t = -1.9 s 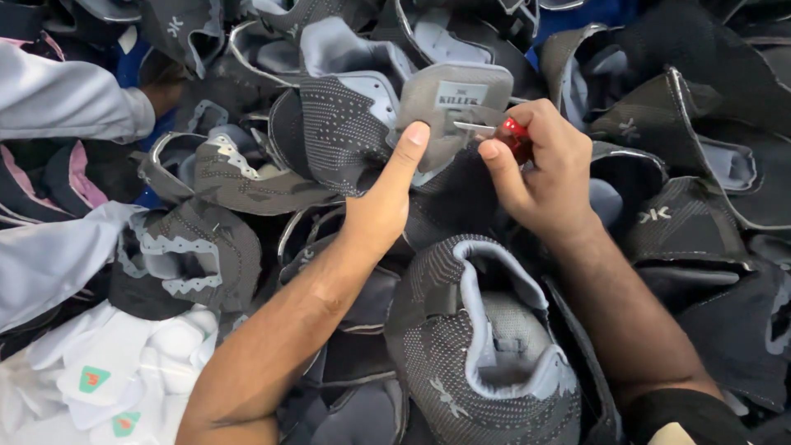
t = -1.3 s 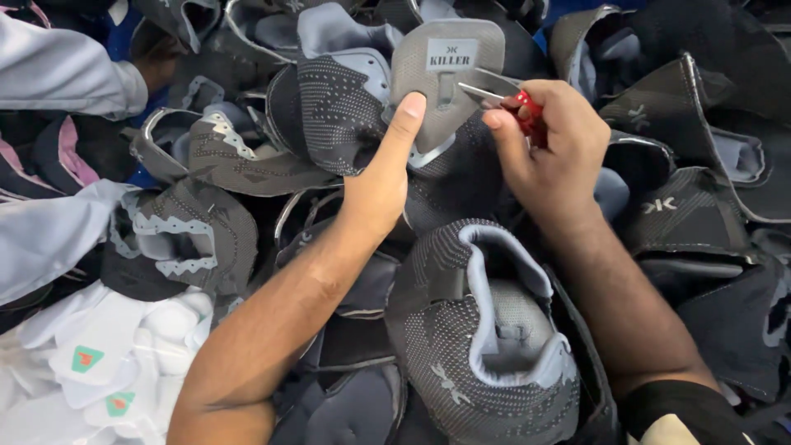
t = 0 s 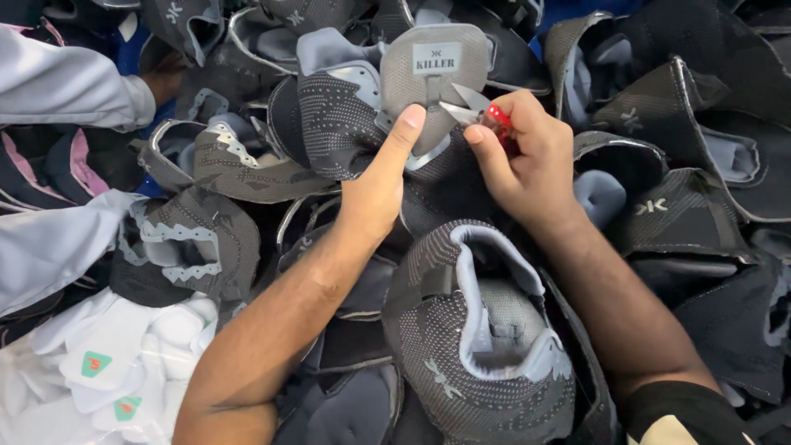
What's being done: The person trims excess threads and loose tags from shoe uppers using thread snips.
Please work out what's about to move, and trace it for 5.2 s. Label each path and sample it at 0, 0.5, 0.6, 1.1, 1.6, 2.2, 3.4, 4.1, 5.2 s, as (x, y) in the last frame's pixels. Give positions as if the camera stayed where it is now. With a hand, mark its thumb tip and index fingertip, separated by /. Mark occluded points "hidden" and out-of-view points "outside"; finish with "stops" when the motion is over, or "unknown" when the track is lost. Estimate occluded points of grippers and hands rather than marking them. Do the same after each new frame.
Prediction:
grey knit shoe upper with KILLER tongue label: (395, 114) (391, 113) (391, 110) (405, 112) (398, 113) (409, 114) (410, 112) (408, 119) (402, 129)
red-handled thread snips: (484, 115) (513, 112) (493, 119) (484, 121) (489, 124) (505, 106) (615, 91) (517, 130) (489, 133)
left hand: (415, 116)/(412, 88) (410, 119)/(407, 93) (400, 115)/(391, 86) (440, 130)/(436, 121) (430, 128)/(426, 112) (441, 132)/(434, 121) (390, 123)/(386, 94) (446, 133)/(442, 107) (418, 126)/(432, 109)
right hand: (470, 127)/(491, 125) (495, 124)/(507, 126) (490, 124)/(505, 123) (461, 136)/(492, 124) (467, 133)/(494, 127) (499, 126)/(506, 135) (585, 76)/(575, 80) (478, 131)/(482, 134) (474, 150)/(498, 134)

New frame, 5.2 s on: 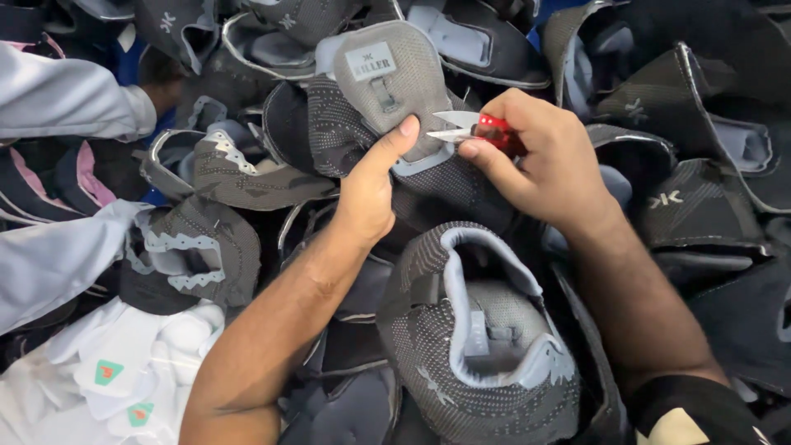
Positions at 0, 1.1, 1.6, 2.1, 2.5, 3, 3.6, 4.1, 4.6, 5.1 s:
grey knit shoe upper with KILLER tongue label: (393, 130) (430, 110) (425, 85) (361, 85) (355, 83) (359, 84) (358, 92) (361, 91) (348, 91) (357, 88)
red-handled thread snips: (480, 129) (532, 124) (485, 196) (494, 152) (501, 117) (465, 122) (449, 130) (444, 131) (484, 103) (456, 131)
left hand: (408, 126)/(422, 108) (434, 139)/(428, 106) (372, 110)/(428, 86) (412, 129)/(357, 66) (391, 122)/(313, 73) (392, 128)/(307, 74) (391, 121)/(347, 85) (394, 139)/(348, 86) (378, 138)/(330, 81) (379, 141)/(334, 74)
right hand: (465, 147)/(489, 129) (492, 127)/(489, 111) (461, 158)/(455, 145) (520, 102)/(523, 77) (505, 118)/(493, 110) (457, 136)/(475, 135) (430, 150)/(462, 137) (433, 144)/(462, 143) (473, 120)/(480, 123) (438, 148)/(469, 133)

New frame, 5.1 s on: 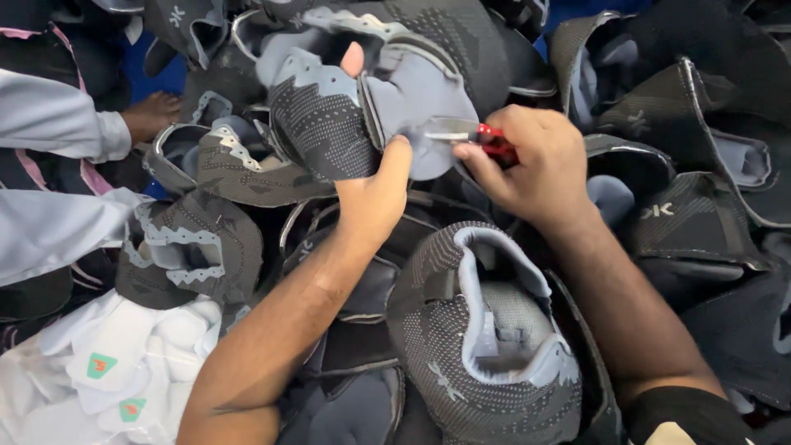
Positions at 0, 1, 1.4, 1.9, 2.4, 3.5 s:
grey knit shoe upper with KILLER tongue label: (381, 87) (345, 91) (367, 88) (389, 92) (401, 93) (443, 118)
red-handled thread snips: (477, 133) (467, 138) (487, 125) (528, 132) (551, 147) (549, 111)
left hand: (399, 141)/(359, 71) (370, 138)/(305, 77) (388, 142)/(350, 92) (429, 163)/(421, 100) (385, 136)/(377, 82) (423, 181)/(425, 124)
right hand: (458, 150)/(491, 136) (449, 157)/(487, 146) (470, 147)/(493, 144) (478, 145)/(501, 126) (502, 150)/(504, 157) (496, 118)/(497, 105)

